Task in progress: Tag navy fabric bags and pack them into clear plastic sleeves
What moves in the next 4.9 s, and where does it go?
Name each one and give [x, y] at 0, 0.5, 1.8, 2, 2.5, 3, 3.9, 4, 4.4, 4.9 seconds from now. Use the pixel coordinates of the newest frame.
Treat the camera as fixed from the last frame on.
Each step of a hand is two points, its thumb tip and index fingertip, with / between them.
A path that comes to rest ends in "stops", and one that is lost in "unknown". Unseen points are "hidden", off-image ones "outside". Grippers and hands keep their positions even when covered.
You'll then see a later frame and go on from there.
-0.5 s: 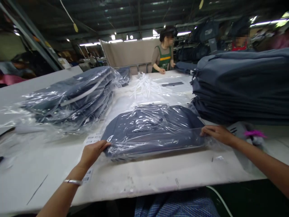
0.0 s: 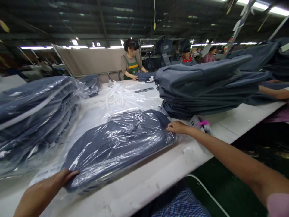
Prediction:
navy bag in clear plastic sleeve: [124, 146] [123, 143] [124, 146] [122, 146] [120, 146] [120, 143] [123, 140] [123, 140] [118, 144] [120, 143]
piece of clear tape: hidden hidden hidden hidden hidden [227, 142] [227, 166] [228, 163] [190, 139] [164, 129]
right hand: [167, 129]/[172, 132] [167, 130]/[170, 133] [178, 125]/[178, 127] [182, 127]/[178, 124] [217, 137]/[212, 138] [233, 141]/[227, 140] [226, 162]/[223, 163] [229, 164]/[226, 164] [190, 140]/[194, 139] [165, 131]/[167, 129]

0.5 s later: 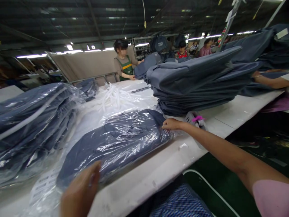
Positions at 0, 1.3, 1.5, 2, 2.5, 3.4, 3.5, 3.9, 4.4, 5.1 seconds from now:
piece of clear tape: hidden hidden hidden hidden [220, 137] [223, 160] [222, 157] [183, 136] [160, 128] [157, 125]
right hand: [163, 129]/[166, 131] [174, 123]/[174, 125] [178, 124]/[174, 122] [211, 132]/[208, 133] [225, 135]/[220, 134] [221, 156]/[219, 157] [223, 158]/[221, 158] [184, 137]/[188, 136] [161, 130]/[162, 127] [159, 130]/[160, 125]

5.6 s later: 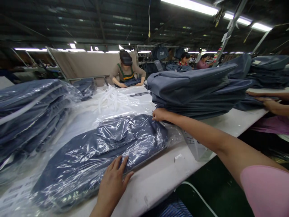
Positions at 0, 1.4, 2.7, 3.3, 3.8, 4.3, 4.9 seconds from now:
navy bag in clear plastic sleeve: [111, 154] [109, 155] [107, 154] [106, 152] [121, 147] [126, 143] [125, 148]
piece of clear tape: hidden hidden [216, 151] [214, 172] [173, 163] [85, 176] [74, 174]
left hand: [129, 170]/[127, 157] [129, 171]/[127, 157] [130, 168]/[127, 155] [130, 169]/[126, 155] [135, 171]/[129, 157] [137, 172]/[129, 156] [138, 170]/[129, 156]
right hand: [152, 122]/[154, 122] [155, 130]/[157, 130] [219, 148]/[216, 147] [214, 167]/[213, 167] [175, 163]/[172, 162] [87, 178]/[92, 173] [76, 177]/[82, 168]

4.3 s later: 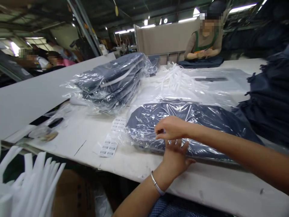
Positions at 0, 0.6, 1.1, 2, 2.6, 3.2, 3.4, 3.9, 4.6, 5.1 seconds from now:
navy bag in clear plastic sleeve: [190, 128] [186, 132] [187, 127] [187, 129] [189, 127] [195, 108] [209, 82] [173, 121] [202, 144] [192, 131]
piece of clear tape: [156, 136] [145, 129] [144, 129] hidden hidden hidden hidden hidden hidden hidden
left hand: [196, 162]/[189, 142] [199, 161]/[189, 141] [197, 160]/[188, 142] [179, 142]/[180, 135] [175, 142]/[185, 130] [182, 114]/[183, 108] [187, 98]/[181, 94] [147, 98]/[145, 103] [179, 148]/[184, 147] [109, 148]/[111, 143]
right hand: [157, 137]/[160, 136] [146, 131]/[149, 128] [146, 132]/[147, 127] [200, 149]/[195, 155] [203, 158]/[206, 152] [199, 112]/[199, 114] [206, 97]/[203, 91] [221, 85]/[219, 80] [192, 106]/[188, 100] [142, 137]/[139, 135]

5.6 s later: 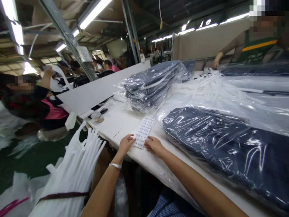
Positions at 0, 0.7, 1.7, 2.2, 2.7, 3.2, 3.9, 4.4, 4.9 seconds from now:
white barcode sticker sheet: [143, 132] [142, 134] [141, 133] [139, 126] [137, 142] [137, 127] [139, 132] [137, 133] [135, 129]
left hand: [136, 139]/[135, 135] [135, 140]/[134, 138] [147, 124]/[147, 121] [141, 125]/[143, 123] [138, 140]/[142, 139] [142, 122]/[140, 121] [140, 129]/[138, 123] [136, 133]/[135, 125] [134, 127]/[130, 125]
right hand: [145, 140]/[146, 136] [144, 143]/[145, 144] [147, 142]/[146, 142] [154, 138]/[152, 139] [152, 139]/[153, 132] [154, 138]/[154, 132] [153, 139]/[152, 133] stops

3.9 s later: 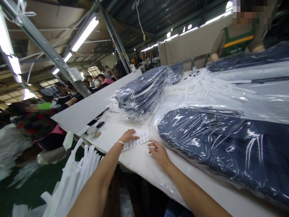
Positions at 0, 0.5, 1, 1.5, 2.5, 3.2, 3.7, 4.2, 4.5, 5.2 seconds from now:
white barcode sticker sheet: [137, 141] [135, 143] [132, 139] [132, 141] [133, 145] [125, 146] [145, 153] [150, 150] stops
left hand: [138, 138]/[135, 133] [134, 144]/[132, 135] [131, 138]/[128, 135] [131, 144]/[127, 142] [121, 151]/[114, 144] [112, 146]/[111, 142] [140, 132]/[140, 127] [147, 132]/[147, 127] [149, 163]/[148, 153] [154, 171]/[147, 161]
right hand: [150, 148]/[149, 141] [151, 147]/[149, 141] [150, 148]/[148, 142] [150, 149]/[148, 143] [147, 141]/[150, 133] [140, 151]/[140, 133] [152, 171]/[152, 168] [157, 169]/[155, 168] [157, 169]/[156, 168] [154, 168]/[154, 169]

